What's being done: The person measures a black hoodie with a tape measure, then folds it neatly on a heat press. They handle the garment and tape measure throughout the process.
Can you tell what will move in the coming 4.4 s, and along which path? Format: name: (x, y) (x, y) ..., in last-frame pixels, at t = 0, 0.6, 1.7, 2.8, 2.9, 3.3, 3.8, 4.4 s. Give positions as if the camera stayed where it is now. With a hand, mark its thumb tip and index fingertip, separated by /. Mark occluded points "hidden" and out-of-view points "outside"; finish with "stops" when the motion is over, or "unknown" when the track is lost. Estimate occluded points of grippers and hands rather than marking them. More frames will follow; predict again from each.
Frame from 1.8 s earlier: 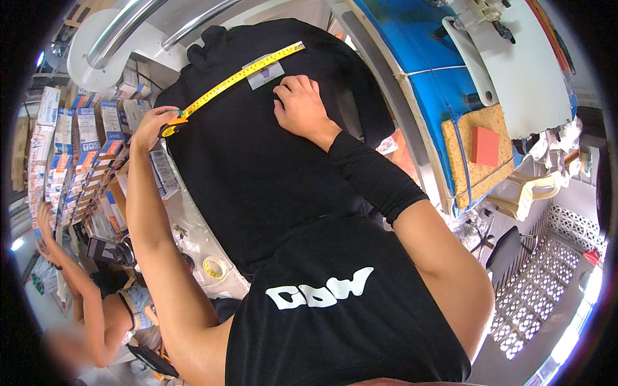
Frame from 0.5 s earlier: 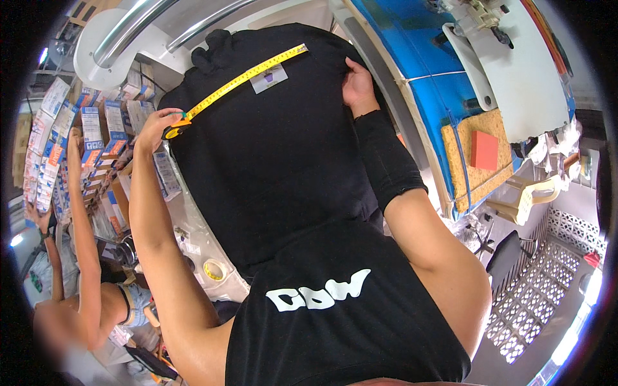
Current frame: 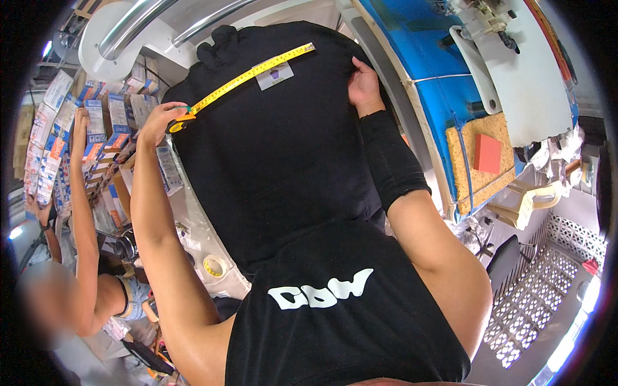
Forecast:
left hand: (185, 110)/(188, 108) (185, 110)/(187, 107) (185, 110)/(188, 108) (184, 109)/(188, 108) (184, 110)/(188, 108) (185, 110)/(188, 108) (185, 110)/(188, 108) (188, 128)/(188, 121)
right hand: (352, 56)/(340, 52) (317, 85)/(322, 74) (274, 103)/(282, 79) (274, 103)/(280, 80) unknown

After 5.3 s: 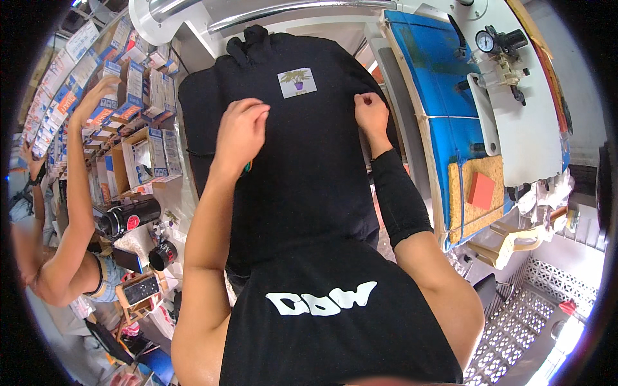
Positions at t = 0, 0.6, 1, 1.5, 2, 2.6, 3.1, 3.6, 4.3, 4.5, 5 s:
yellow and teal tape measure: (247, 166) (252, 161) (244, 177) (200, 274) (203, 288) stops
left hand: (264, 114)/(264, 108) (259, 161)/(247, 141) (254, 170)/(227, 153) (208, 266)/(190, 265) (205, 272)/(190, 271) (316, 211)/(313, 198) (302, 182)/(299, 169) (277, 112)/(268, 99) stops
right hand: (356, 94)/(359, 98) (347, 153)/(353, 142) (347, 172)/(362, 152) (350, 165)/(363, 143) (350, 164)/(361, 143) (343, 170)/(358, 147) (333, 135)/(338, 125) (315, 80)/(324, 79) (315, 85)/(323, 83) (314, 84)/(322, 82) (321, 120)/(325, 112)

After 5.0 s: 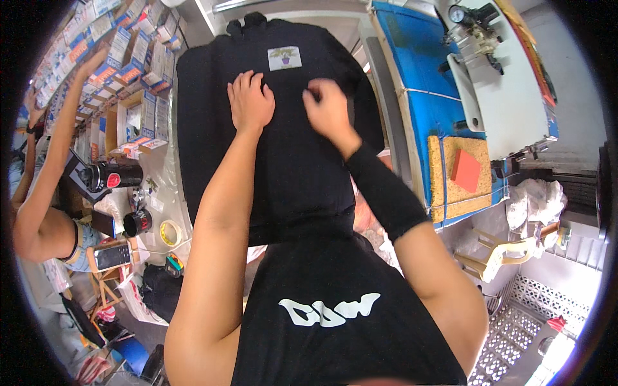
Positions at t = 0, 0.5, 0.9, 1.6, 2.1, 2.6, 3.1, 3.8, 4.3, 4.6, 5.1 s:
blue and white heat press head: (464, 106) (464, 106) (468, 110) (463, 105) (461, 104) (420, 111) (418, 117) (418, 120) (426, 126) (411, 116) (397, 118)
left hand: (265, 86)/(258, 74) (262, 82)/(258, 70) (200, 175)/(196, 168) (201, 199)/(185, 196) (205, 201)/(188, 197) (201, 196)/(184, 192) unknown
right hand: (306, 92)/(311, 86) (484, 178)/(488, 174) (494, 161)/(503, 158) (479, 151)/(496, 149) (480, 160)/(489, 150) (437, 160)/(447, 150) (487, 150)/(515, 146) (471, 150)/(523, 153) (479, 160)/(536, 154) (475, 157)/(534, 148) (481, 177)/(504, 162)

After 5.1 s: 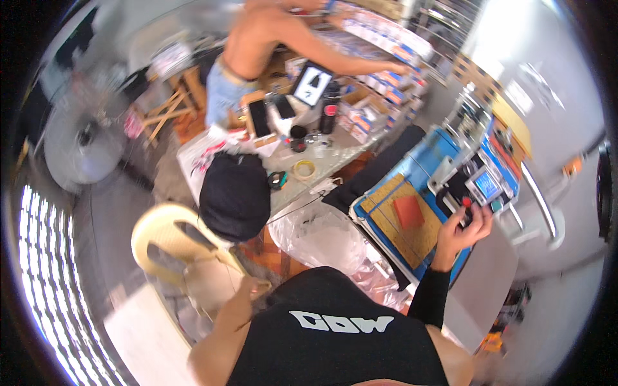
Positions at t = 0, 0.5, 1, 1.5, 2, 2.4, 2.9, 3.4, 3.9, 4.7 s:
blue and white heat press head: (444, 188) (400, 170) (402, 165) stops
left hand: (266, 275)/(268, 279) (277, 305)/(277, 306) (285, 259)/(285, 258) (320, 349)/(413, 321) (303, 340)/(413, 309) (313, 344)/(410, 324) (332, 339)/(412, 308) (344, 313)/(379, 308) (353, 329)/(380, 324) (368, 301)/(393, 295)
right hand: (461, 205)/(475, 203) (391, 174)/(407, 166) (383, 174)/(396, 169) stops

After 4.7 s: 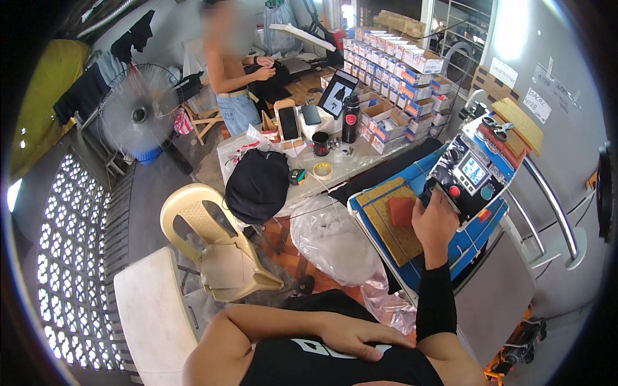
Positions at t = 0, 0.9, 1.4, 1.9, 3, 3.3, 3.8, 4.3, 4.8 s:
blue and white heat press head: (442, 191) (441, 195) (442, 196) (444, 195) (451, 190) (462, 205) (498, 257) (517, 295) (518, 300)
left hand: (376, 358)/(407, 349) (320, 263)/(343, 282) (302, 257)/(322, 279) (316, 263)/(336, 281) (355, 283)/(376, 302) (358, 272)/(378, 291) (341, 279)/(361, 297) (304, 172)/(309, 204) (347, 183)/(353, 214)
right hand: (421, 200)/(434, 196) (436, 190)/(445, 198) (440, 191)/(449, 198) (438, 195)/(450, 197) (434, 196)/(440, 209) (452, 215)/(455, 228) (492, 278)/(497, 289) (526, 315)/(519, 331) (528, 330)/(520, 338)

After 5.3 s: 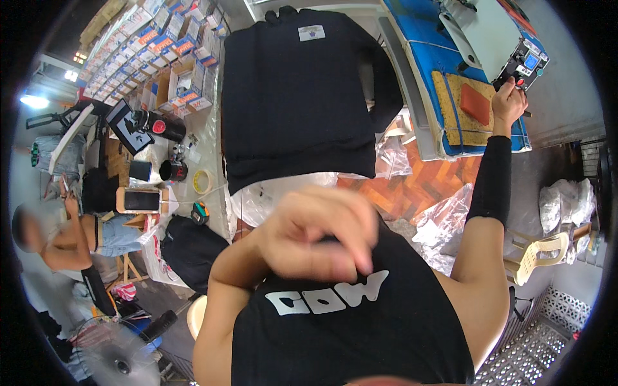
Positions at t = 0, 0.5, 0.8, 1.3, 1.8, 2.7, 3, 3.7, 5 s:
black hoodie: (299, 96) (297, 94) (289, 93) (142, 303) outside (326, 379) (326, 379) (326, 379) hidden
small plant design transfer sheet: (311, 33) (311, 33) (308, 35) hidden hidden outside outside outside hidden
second black hoodie: (191, 253) (191, 253) (191, 253) (191, 253) (191, 253) (191, 253) (191, 253) (194, 254) (210, 244)
left hand: (336, 250)/(340, 253) (225, 167)/(236, 166) (210, 145)/(214, 146) outside/(116, 385) unknown
right hand: (506, 76)/(504, 85) (361, 140)/(378, 131) (378, 95)/(377, 94) unknown

